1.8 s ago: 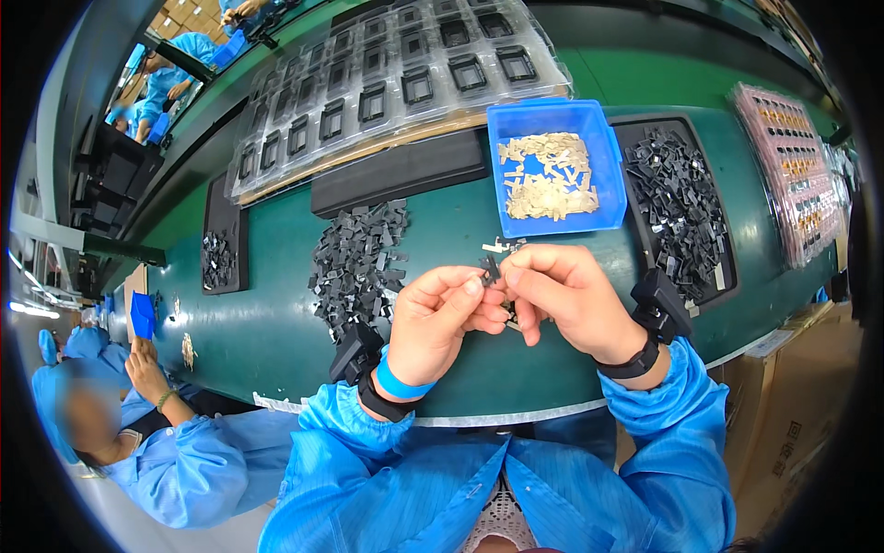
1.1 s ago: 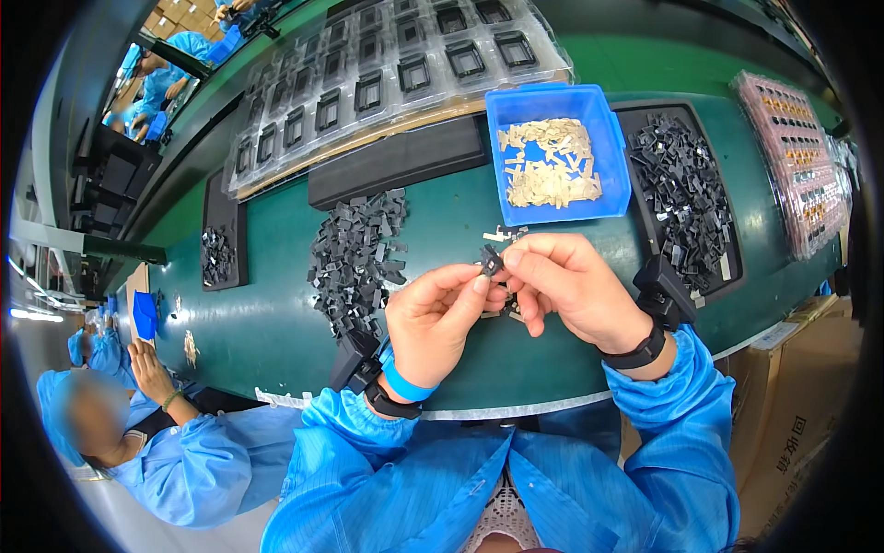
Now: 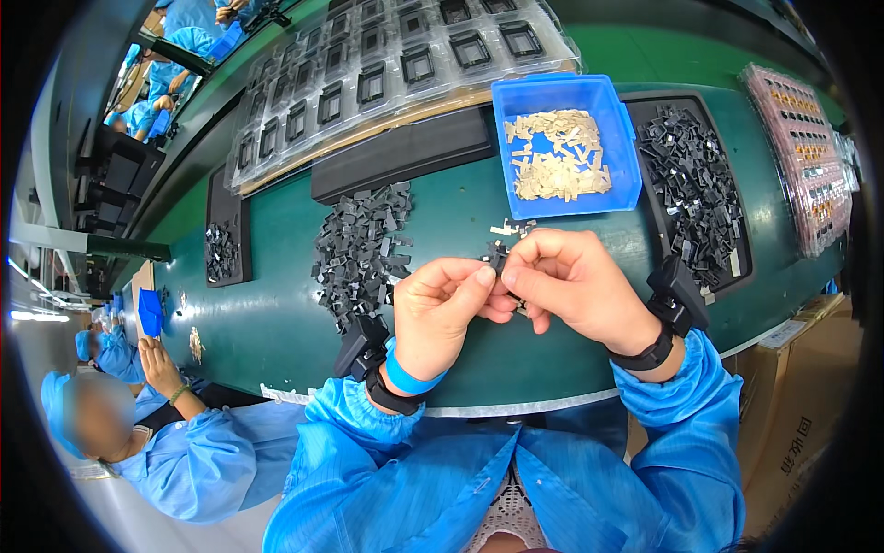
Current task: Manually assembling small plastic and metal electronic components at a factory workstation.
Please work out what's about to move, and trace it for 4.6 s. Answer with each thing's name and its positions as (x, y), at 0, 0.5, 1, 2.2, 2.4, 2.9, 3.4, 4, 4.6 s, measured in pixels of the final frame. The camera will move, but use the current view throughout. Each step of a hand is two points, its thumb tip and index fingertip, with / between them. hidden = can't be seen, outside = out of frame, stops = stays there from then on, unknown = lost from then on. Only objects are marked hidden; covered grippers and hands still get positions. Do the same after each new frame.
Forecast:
small flexible adhesive strip with beige backing: hidden hidden hidden (556, 251) (565, 252) (533, 262) (506, 262) stops
left hand: (485, 278)/(494, 274) (491, 289)/(494, 271) (482, 277)/(479, 248) (473, 264)/(469, 233) (486, 268)/(486, 239) (513, 278)/(518, 261) (504, 277)/(508, 272) (502, 283)/(499, 270) (496, 280)/(500, 275)
right hand: (511, 274)/(512, 287) (521, 262)/(518, 281) (549, 232)/(544, 250) (571, 257)/(584, 256) (579, 257)/(583, 255) (550, 261)/(545, 252) (518, 272)/(522, 262) (515, 277)/(520, 268) (579, 195)/(582, 194)

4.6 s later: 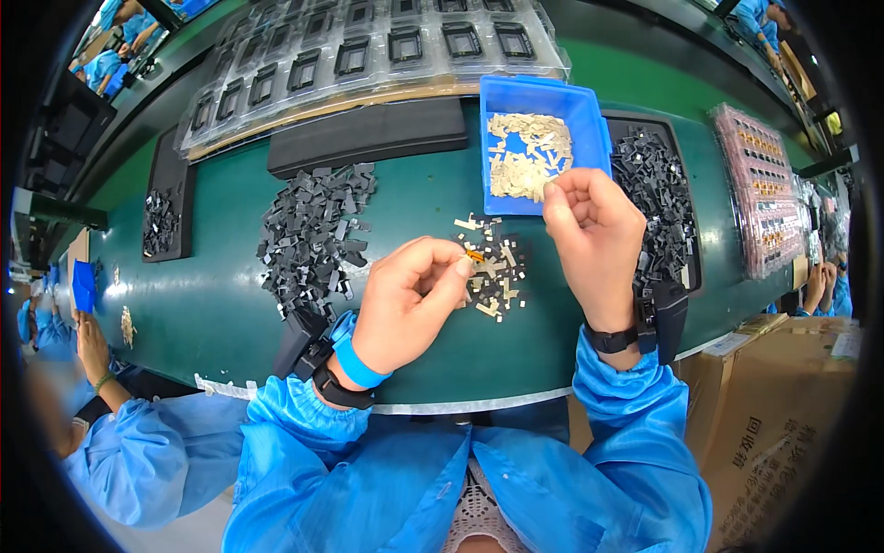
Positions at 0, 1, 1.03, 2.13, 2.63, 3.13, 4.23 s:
small flexible adhesive strip with beige backing: (474, 256) (486, 284) (488, 283) (530, 223) (599, 157) (597, 157) (587, 158)
left hand: (462, 273)/(465, 268) (469, 277)/(476, 302) (469, 276)/(476, 299) (459, 284)/(455, 276) (505, 160)/(500, 146) (365, 231)/(358, 217) (400, 284)/(384, 226)
right hand: (554, 197)/(557, 196) (488, 285)/(488, 270) (488, 284)/(489, 270) (530, 225)/(537, 224) (594, 168)/(592, 170) stops

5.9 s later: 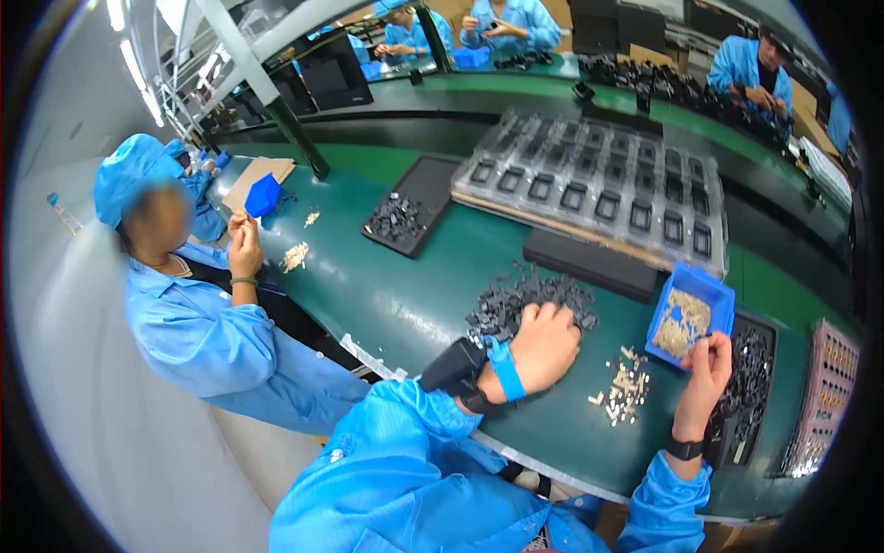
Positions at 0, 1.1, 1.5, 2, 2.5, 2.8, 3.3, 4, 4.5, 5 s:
small flexible adhesive strip with beige backing: (706, 336) (643, 344) (633, 352) hidden hidden hidden hidden hidden hidden hidden
left hand: (575, 354)/(571, 348) (608, 351)/(620, 351) (609, 357)/(619, 352) (608, 366)/(617, 358) stops
right hand: (704, 344)/(705, 347) (630, 365)/(644, 348) (627, 368)/(640, 355) (629, 372)/(635, 373) stops

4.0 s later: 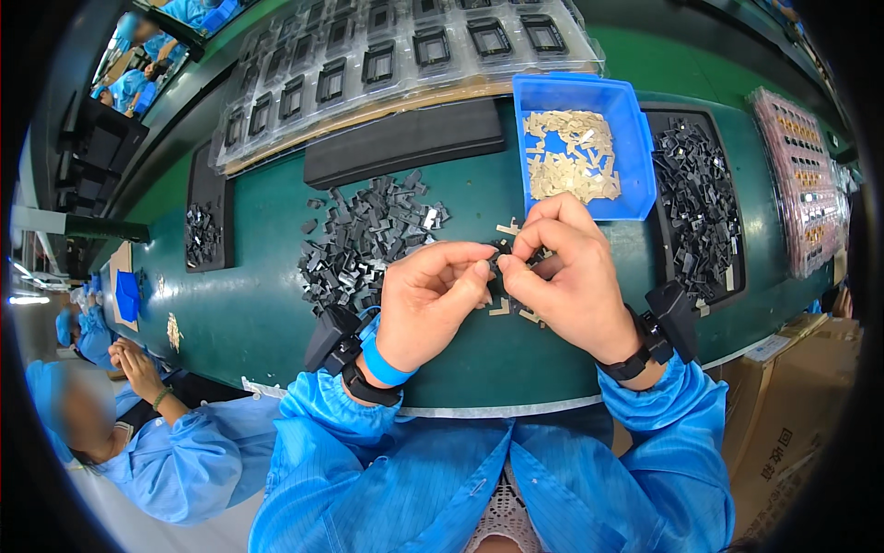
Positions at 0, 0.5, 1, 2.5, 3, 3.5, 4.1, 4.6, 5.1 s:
small black plastic part: (495, 260) (494, 263) (492, 262) (494, 268) (494, 262) (497, 251) (495, 268) (505, 275) (575, 170)
left hand: (484, 272)/(492, 257) (484, 274)/(493, 260) (479, 274)/(488, 258) (470, 266)/(492, 259) (465, 269)/(494, 255) (468, 268)/(498, 256) (489, 286)/(476, 228) (494, 293)/(478, 245) (488, 289)/(467, 229)
right hand: (510, 267)/(523, 262) (510, 268)/(525, 262) (510, 268)/(525, 257) (509, 270)/(501, 281) (506, 267)/(504, 278) (504, 268)/(511, 265) (515, 269)/(514, 274) (515, 244)/(518, 259) (583, 183)/(582, 184)

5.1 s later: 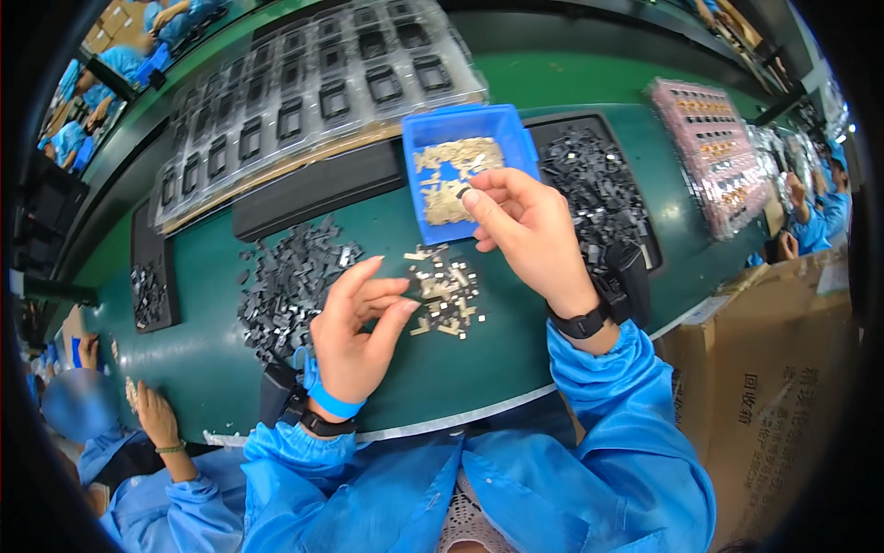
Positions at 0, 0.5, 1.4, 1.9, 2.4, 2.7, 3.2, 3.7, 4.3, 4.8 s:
small black plastic part: (464, 192) (467, 173) hidden hidden hidden hidden hidden hidden hidden hidden
small flexible adhesive strip with beige backing: hidden hidden hidden hidden hidden hidden hidden (422, 312) (408, 284) (400, 284)
left hand: (404, 311)/(375, 260) (406, 302)/(388, 260) (413, 304)/(401, 268) (367, 272)/(359, 240) (370, 325)/(364, 304) (390, 301)/(383, 288) unknown
right hand: (472, 202)/(473, 203) (478, 186)/(481, 173) (615, 169)/(612, 175) (479, 268)/(478, 254) (432, 252)/(438, 246) (426, 283)/(436, 276) (433, 290)/(436, 280) (426, 296)/(428, 288) (419, 292)/(410, 279) (425, 286)/(415, 273)

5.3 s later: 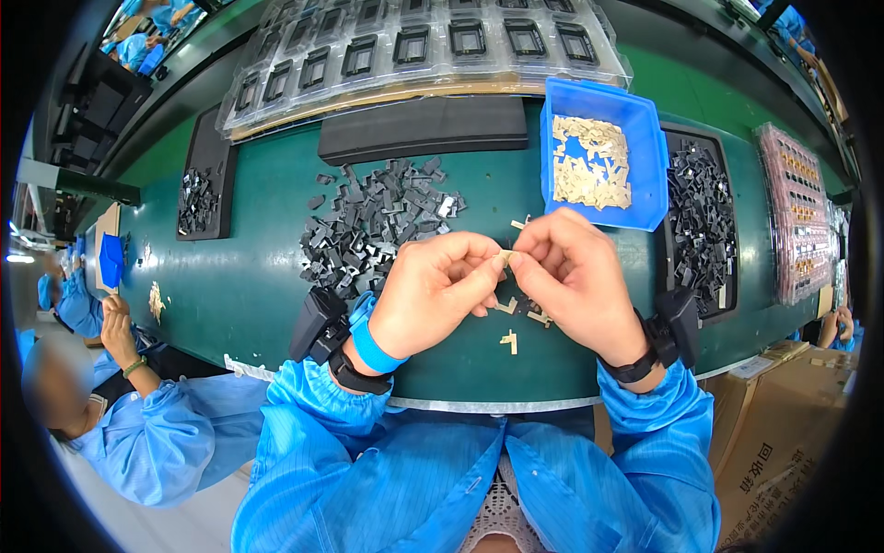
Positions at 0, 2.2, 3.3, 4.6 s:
small flexible adhesive strip with beige backing: (504, 257) (514, 266) (537, 288) (539, 296)
left hand: (499, 269)/(504, 265) (495, 266)/(497, 281) (515, 297)/(518, 275) (523, 314)/(515, 296)
right hand: (523, 269)/(526, 262) (591, 203)/(589, 185) (529, 282)/(534, 276) (525, 291)/(533, 287)

